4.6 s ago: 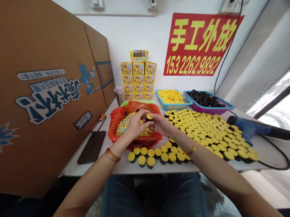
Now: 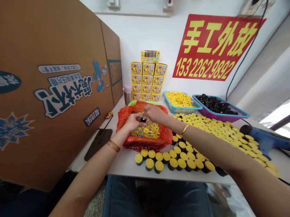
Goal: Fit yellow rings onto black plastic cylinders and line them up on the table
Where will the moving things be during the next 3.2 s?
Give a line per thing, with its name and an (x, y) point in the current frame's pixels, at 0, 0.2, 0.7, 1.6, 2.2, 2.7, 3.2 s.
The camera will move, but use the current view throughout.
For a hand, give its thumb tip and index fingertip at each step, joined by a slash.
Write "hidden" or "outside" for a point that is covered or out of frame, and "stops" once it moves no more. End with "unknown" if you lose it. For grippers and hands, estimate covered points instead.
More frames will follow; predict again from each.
black plastic cylinder: (142, 119) (143, 119) (139, 116) (144, 116) (149, 116) (150, 120) hidden
yellow plastic ring: hidden hidden (147, 129) (147, 114) (149, 113) (151, 118) hidden
small pink scoop: (145, 115) (144, 116) (147, 120) (151, 126) hidden hidden hidden
left hand: (147, 125)/(145, 120) (147, 125)/(145, 120) (144, 120)/(143, 115) (149, 120)/(146, 111) (152, 120)/(149, 110) (155, 124)/(153, 117) (153, 108)/(153, 120)
right hand: (144, 115)/(143, 117) (145, 115)/(144, 116) (147, 134)/(149, 131) (145, 113)/(147, 114) (146, 112)/(150, 119) (152, 114)/(153, 127) unknown

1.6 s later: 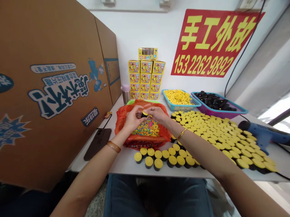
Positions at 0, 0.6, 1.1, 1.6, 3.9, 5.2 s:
black plastic cylinder: (143, 115) (147, 114) (148, 118) hidden hidden hidden
black plastic cylinder: hidden hidden hidden hidden (148, 111) (131, 112)
small pink scoop: (150, 125) hidden hidden hidden hidden (141, 123)
left hand: (147, 119)/(144, 110) (150, 118)/(147, 108) (153, 123)/(151, 115) (151, 106)/(151, 119) (151, 113)/(150, 109) (138, 113)/(137, 113)
right hand: (144, 111)/(146, 113) (144, 111)/(149, 118) (150, 113)/(152, 126) unknown

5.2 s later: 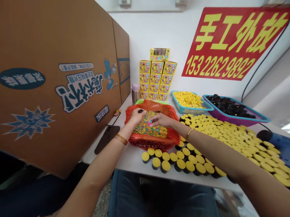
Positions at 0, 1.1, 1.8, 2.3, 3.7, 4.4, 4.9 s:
black plastic cylinder: (140, 112) (152, 118) (150, 114) (150, 113) (158, 113) stops
yellow plastic ring: hidden hidden (160, 115) (153, 112) (159, 110) stops
small pink scoop: (150, 123) (156, 113) (160, 125) stops
left hand: (147, 113)/(146, 112) (156, 123)/(153, 118) (156, 118)/(152, 114) (157, 117)/(153, 112) (159, 105)/(158, 111) (158, 108)/(160, 112) (162, 106)/(161, 112)
right hand: (150, 127)/(148, 124) (156, 113)/(154, 114) (159, 115)/(162, 115) (152, 113)/(152, 114) (159, 105)/(159, 115) stops

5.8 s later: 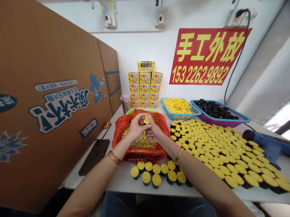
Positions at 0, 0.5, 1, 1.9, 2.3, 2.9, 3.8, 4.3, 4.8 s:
black plastic cylinder: hidden hidden hidden (153, 123) (147, 124) (136, 127) (142, 130) (141, 130) (140, 128)
small pink scoop: (151, 135) (151, 135) (151, 135) (151, 135) hidden hidden (145, 126) (146, 123) (153, 137)
left hand: (151, 125)/(149, 117) (151, 125)/(145, 120) (147, 120)/(146, 124) (138, 122)/(139, 121) unknown
right hand: (149, 115)/(150, 129) (147, 119)/(151, 128) (145, 117)/(144, 127) (170, 126)/(168, 123) (150, 134)/(149, 135) (146, 130)/(146, 132) (147, 127)/(143, 127) (148, 124)/(146, 125) (154, 144)/(154, 143)

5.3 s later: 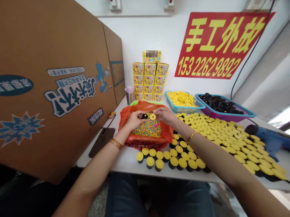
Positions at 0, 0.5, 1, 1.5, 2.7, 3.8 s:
black plastic cylinder: (145, 116) (147, 116) (146, 114) (151, 112) (152, 114) (152, 115)
yellow plastic ring: (153, 116) (148, 112) (146, 112) (152, 111) stops
left hand: (149, 121)/(147, 114) (150, 121)/(148, 110) (150, 117)/(149, 115) (155, 114)/(154, 110) (154, 106)/(155, 113) unknown
right hand: (153, 112)/(156, 112) (149, 112)/(149, 114) (148, 110)/(148, 112) (152, 109)/(152, 111) (154, 106)/(154, 116) (152, 109)/(152, 117)

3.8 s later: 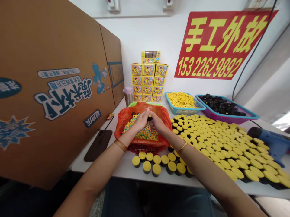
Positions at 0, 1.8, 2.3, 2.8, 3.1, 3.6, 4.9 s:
small pink scoop: (155, 128) (155, 128) (156, 124) (156, 119) (158, 118) (159, 118) hidden
right hand: (150, 111)/(150, 119) (169, 115)/(170, 118) (156, 129)/(151, 129) (155, 121)/(152, 120) (156, 119)/(153, 118) (156, 119)/(154, 119) (162, 114)/(160, 115)

